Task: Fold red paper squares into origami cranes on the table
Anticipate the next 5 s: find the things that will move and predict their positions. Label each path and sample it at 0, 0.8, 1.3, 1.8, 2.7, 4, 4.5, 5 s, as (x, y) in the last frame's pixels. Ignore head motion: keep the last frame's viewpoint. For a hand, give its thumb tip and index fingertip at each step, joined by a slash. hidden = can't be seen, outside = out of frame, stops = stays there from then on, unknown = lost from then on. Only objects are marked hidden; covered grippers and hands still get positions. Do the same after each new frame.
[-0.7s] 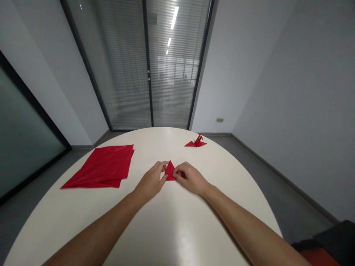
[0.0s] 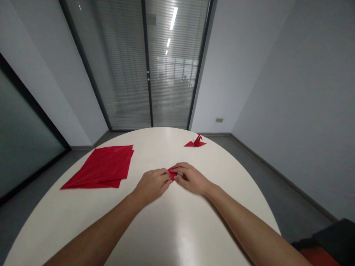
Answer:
left hand: (170, 180)/(171, 181) (171, 181)/(175, 178) (171, 181)/(176, 180) (172, 186)/(178, 178) (172, 188)/(179, 176) (173, 188)/(180, 180) (173, 188)/(178, 179) (172, 185)/(178, 176)
right hand: (176, 178)/(170, 174) (177, 176)/(172, 168) (178, 177)/(170, 174) (179, 176)/(172, 170) (181, 174)/(179, 158) (183, 167)/(180, 165) (182, 165)/(181, 161) (179, 174)/(178, 159)

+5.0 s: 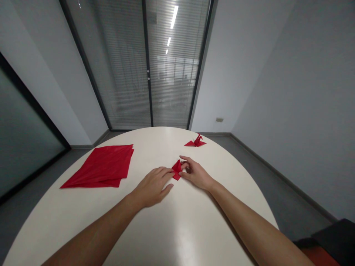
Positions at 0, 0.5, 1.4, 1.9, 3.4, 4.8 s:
left hand: (172, 185)/(177, 175) (169, 181)/(175, 176) (169, 184)/(176, 172) (171, 181)/(171, 176) (164, 168)/(165, 165) (169, 167)/(166, 170)
right hand: (179, 173)/(178, 158) (178, 174)/(174, 172) (179, 178)/(172, 175) (178, 179)/(170, 175) (175, 172)/(181, 150) (175, 167)/(177, 166)

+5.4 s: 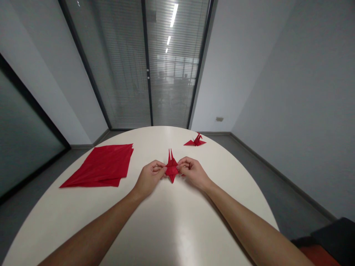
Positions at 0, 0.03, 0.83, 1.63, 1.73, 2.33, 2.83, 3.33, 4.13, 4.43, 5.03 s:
red origami crane: (171, 168) (171, 168) (173, 170) (172, 172) (172, 173) (173, 175) (172, 172) (171, 169) stops
left hand: (169, 167)/(166, 168) (169, 167)/(166, 168) (169, 169)/(167, 164) (171, 171)/(170, 169) (172, 173)/(171, 170) (171, 173)/(173, 171) (169, 171)/(171, 169) (166, 169)/(169, 169) (165, 168)/(168, 166) (166, 169)/(168, 168) (167, 170)/(169, 170)
right hand: (176, 168)/(177, 166) (176, 168)/(177, 165) (175, 171)/(177, 164) (174, 171)/(173, 168) (175, 170)/(173, 161) (182, 162)/(183, 162) stops

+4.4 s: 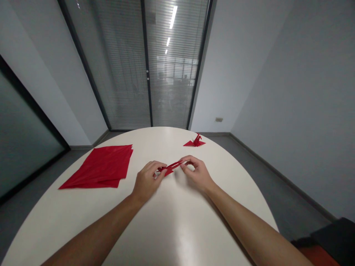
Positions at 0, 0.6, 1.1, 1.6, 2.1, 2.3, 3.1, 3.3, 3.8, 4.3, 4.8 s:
red origami crane: (169, 170) (170, 169) (171, 170) (172, 172) (173, 175) (175, 175) (168, 169) (170, 170) (169, 170) (169, 169) (174, 167)
left hand: (164, 170)/(167, 168) (166, 171)/(168, 171) (166, 172)/(169, 171) (166, 173)/(169, 170) (170, 175)/(174, 172) (171, 176)/(176, 173) (165, 167)/(164, 166) (166, 169)/(165, 168) (164, 168)/(163, 166) (164, 167)/(164, 165) (162, 166)/(162, 161)
right hand: (181, 164)/(180, 163) (180, 165)/(179, 165) (178, 168)/(176, 167) (178, 167)/(178, 164) (179, 168)/(177, 163) (179, 168)/(177, 163) (175, 173)/(173, 162) (175, 175)/(172, 166) (174, 171)/(172, 168) (174, 171)/(173, 168) (179, 166)/(179, 165)

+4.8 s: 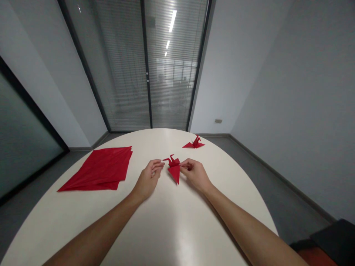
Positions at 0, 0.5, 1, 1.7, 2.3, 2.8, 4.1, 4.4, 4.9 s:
red origami crane: (174, 168) (197, 158) (199, 152) stops
red paper square: (99, 168) (99, 168) (99, 168) (99, 168) (99, 168) (94, 167) (164, 187) (168, 186) (172, 190)
left hand: (162, 167)/(161, 162) (162, 171)/(162, 165) (163, 172)/(163, 167) (163, 172)/(164, 166) (135, 165)/(129, 155) (117, 160)/(117, 163) (127, 163)/(121, 161) (146, 164)/(145, 154) (167, 187)/(167, 171)
right hand: (179, 167)/(179, 167) (200, 161)/(203, 161) (204, 159)/(205, 159) (198, 160)/(195, 155) (195, 161)/(192, 156) (192, 163)/(190, 159) (161, 202)/(159, 177) (160, 202)/(164, 174) (171, 179)/(171, 167)

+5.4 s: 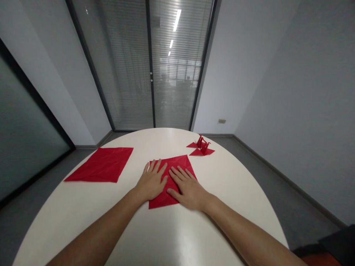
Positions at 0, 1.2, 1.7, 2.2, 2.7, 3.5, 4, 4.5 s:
left hand: (166, 177)/(166, 165) (170, 182)/(173, 169) (171, 186)/(172, 169) (173, 190)/(171, 168) (175, 193)/(172, 168) (172, 190)/(173, 169) (170, 190)/(170, 167) (171, 187)/(174, 171)

